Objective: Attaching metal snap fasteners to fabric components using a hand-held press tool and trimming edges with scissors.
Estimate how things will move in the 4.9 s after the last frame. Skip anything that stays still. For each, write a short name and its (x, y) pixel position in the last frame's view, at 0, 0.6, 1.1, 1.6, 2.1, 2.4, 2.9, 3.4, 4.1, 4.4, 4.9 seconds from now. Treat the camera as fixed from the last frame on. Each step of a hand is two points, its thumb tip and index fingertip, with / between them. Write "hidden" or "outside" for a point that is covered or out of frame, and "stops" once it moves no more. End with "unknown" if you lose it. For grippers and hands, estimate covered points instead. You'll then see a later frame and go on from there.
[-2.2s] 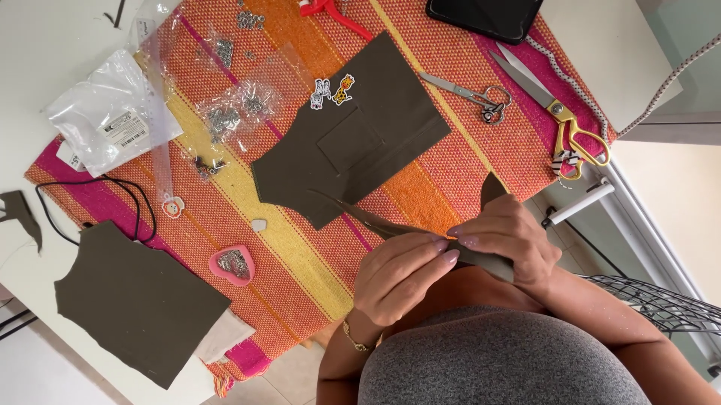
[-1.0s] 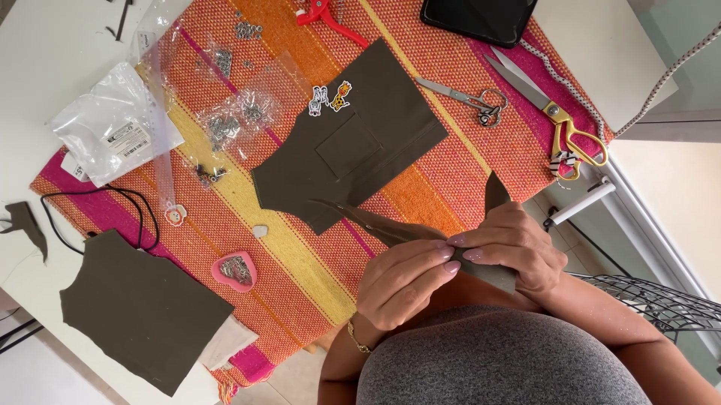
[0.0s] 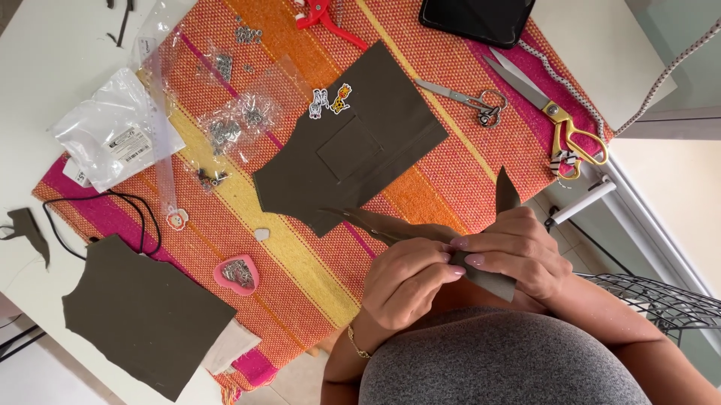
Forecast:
olive fabric piece with metal snaps: (460, 258) (461, 257) (461, 258) (457, 251) (452, 246) (450, 246) (446, 248) (444, 242) (451, 225) (452, 231) (447, 236)
left hand: (450, 265)/(459, 269) (451, 256)/(456, 263) (455, 258)/(458, 266) (457, 270)/(451, 267) (435, 253)/(442, 257) (436, 252)/(448, 252) (445, 250)/(445, 258) (430, 245)/(434, 244) (417, 239)/(437, 247) (422, 247)/(435, 249) (429, 242)/(437, 247)
right hand: (458, 263)/(467, 254) (473, 269)/(467, 256) (472, 266)/(474, 258) (480, 284)/(483, 271) (483, 279)/(468, 270) (479, 279)/(466, 265) (458, 271)/(461, 273) (458, 268)/(451, 270) (460, 274)/(446, 274) (464, 285)/(453, 273) (466, 278)/(459, 265)

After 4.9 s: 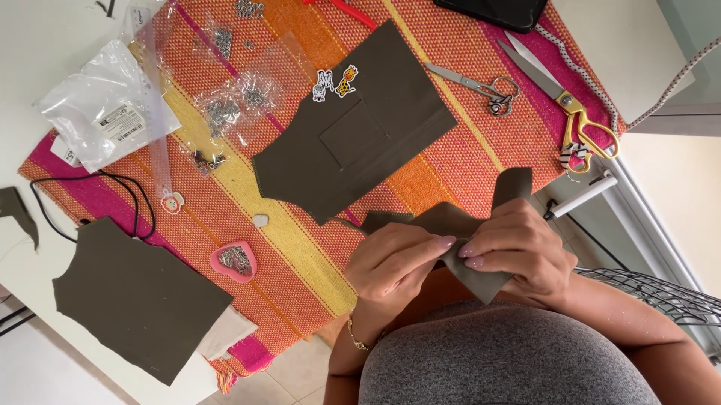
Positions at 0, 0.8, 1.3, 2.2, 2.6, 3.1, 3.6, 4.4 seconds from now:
olive fabric piece with metal snaps: (458, 228) (458, 259) (466, 254) (433, 264) (431, 268) (440, 261) (439, 261) (431, 266)
small silver scissors: (474, 85) (474, 85) (474, 85) (462, 190) (508, 266) (515, 304) (489, 313) (509, 293)
left hand: (440, 234)/(449, 239) (445, 239)/(455, 245) (447, 245)/(453, 246) (456, 298)/(451, 297) (434, 303)/(432, 309) (439, 284)/(435, 279) (445, 286)/(446, 286) (448, 302)/(441, 299)
right hand: (476, 272)/(469, 258) (475, 271)/(467, 261) (531, 210)/(511, 197) (492, 202)/(489, 221) (554, 318)/(505, 266) (498, 304)/(488, 296) (487, 316)/(484, 314) (553, 355)/(545, 338)

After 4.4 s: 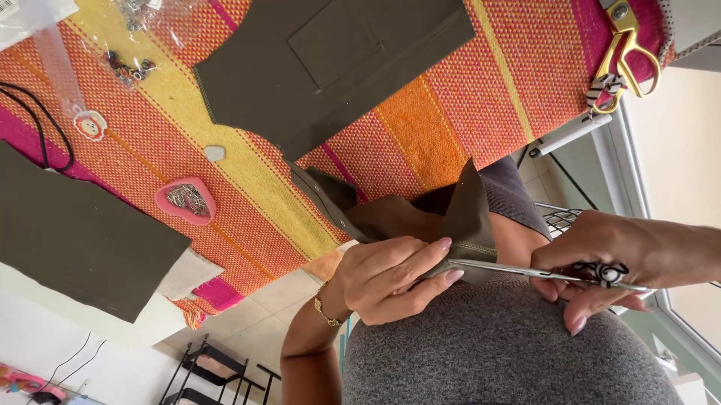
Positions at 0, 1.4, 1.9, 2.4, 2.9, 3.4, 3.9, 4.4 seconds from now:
olive fabric piece with metal snaps: (442, 228) (448, 243) (445, 246) (450, 244) (447, 203) (442, 212) stops
small silver scissors: (546, 275) (568, 279) (540, 269) (553, 280) (552, 279) (517, 301) (514, 315) (511, 314)
left hand: (459, 274)/(452, 271) (457, 289)/(462, 289) (456, 301)/(461, 300) (455, 299)/(462, 300) (442, 237)/(442, 239) (421, 225)/(432, 237) (422, 233)/(430, 237) (422, 238)/(441, 251)
right hand: (569, 332)/(556, 309) (588, 334)/(584, 307) (580, 318)/(558, 291) (593, 334)/(590, 293) (475, 289)/(464, 241) (468, 265)/(465, 265) (465, 272)/(466, 277) (462, 269)/(463, 278)

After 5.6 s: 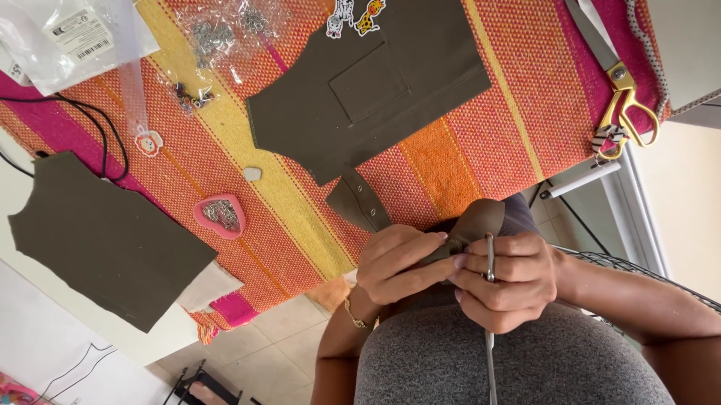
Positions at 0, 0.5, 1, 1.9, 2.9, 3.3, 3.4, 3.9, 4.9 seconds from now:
olive fabric piece with metal snaps: (453, 241) (446, 238) (448, 230) (459, 245) (474, 233) (482, 234) (485, 235) (481, 235) (477, 228)
small silver scissors: (490, 326) (534, 262) (524, 106) (517, 104) stops
left hand: (456, 260)/(460, 261) (457, 262)/(457, 266) (452, 239)/(457, 244) (449, 240)/(458, 241) (463, 254)/(483, 254) (473, 263)/(491, 263) (473, 263)/(490, 262) (473, 268)/(475, 259) (475, 268)/(481, 264)
right hand: (468, 294)/(458, 299) (532, 308)/(510, 278) (552, 125)/(530, 83) (475, 244)/(453, 234) (486, 244)/(491, 238) (496, 251)/(503, 250) (498, 251)/(505, 248) (495, 263)/(496, 253) (495, 268)/(495, 263)

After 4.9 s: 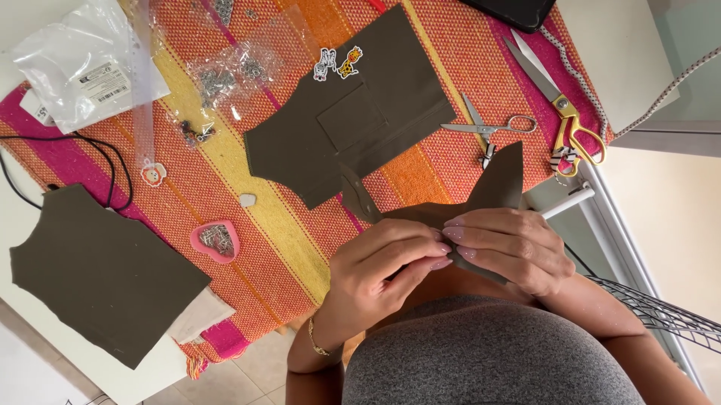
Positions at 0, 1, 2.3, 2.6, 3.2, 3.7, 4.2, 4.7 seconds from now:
olive fabric piece with metal snaps: (445, 219) (447, 230) (447, 239) (448, 242) (447, 237) (444, 235) (437, 232) (435, 241)
left hand: (445, 253)/(448, 247) (446, 259)/(448, 260) (452, 265)/(447, 270) (458, 265)/(452, 265) (450, 263)/(454, 267) (439, 248)/(445, 257) (436, 249)/(436, 254) (430, 248)/(430, 251)
right hand: (464, 255)/(463, 250) (467, 265)/(474, 262) (468, 274)/(477, 254) (472, 270)/(478, 254) (472, 266)/(471, 255) (462, 258)/(462, 247) (450, 247)/(447, 243) (449, 260)/(442, 255)

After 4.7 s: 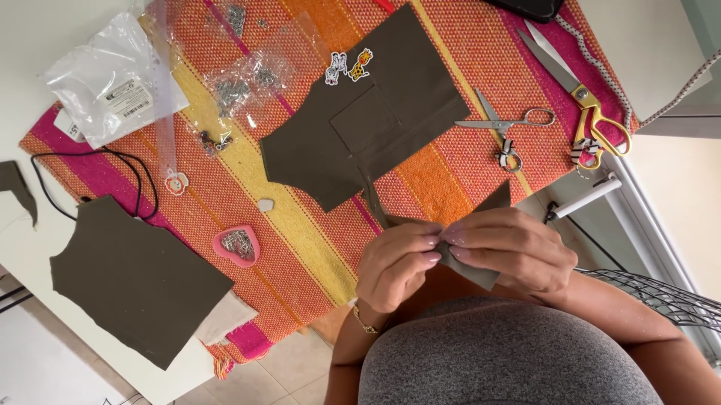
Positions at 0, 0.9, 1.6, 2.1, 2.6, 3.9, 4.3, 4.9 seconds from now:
olive fabric piece with metal snaps: (444, 242) (445, 252) (419, 247) (402, 280) (410, 283) (412, 295) stops
small silver scissors: (498, 125) (498, 125) (498, 125) (498, 125) (501, 135) (464, 235) stops
left hand: (438, 248)/(440, 251) (434, 268)/(452, 264) (408, 251)/(416, 268) (389, 258)/(399, 260) (405, 262)/(396, 262) (405, 281)/(406, 282) (411, 271)/(409, 283) (410, 266)/(407, 287)
right hand: (458, 260)/(451, 256) (448, 266)/(449, 275) (416, 279)/(420, 283) (531, 187)/(534, 189) (518, 132)/(505, 121) (447, 260)/(454, 254) (448, 265)/(454, 259) (496, 251)/(464, 259)

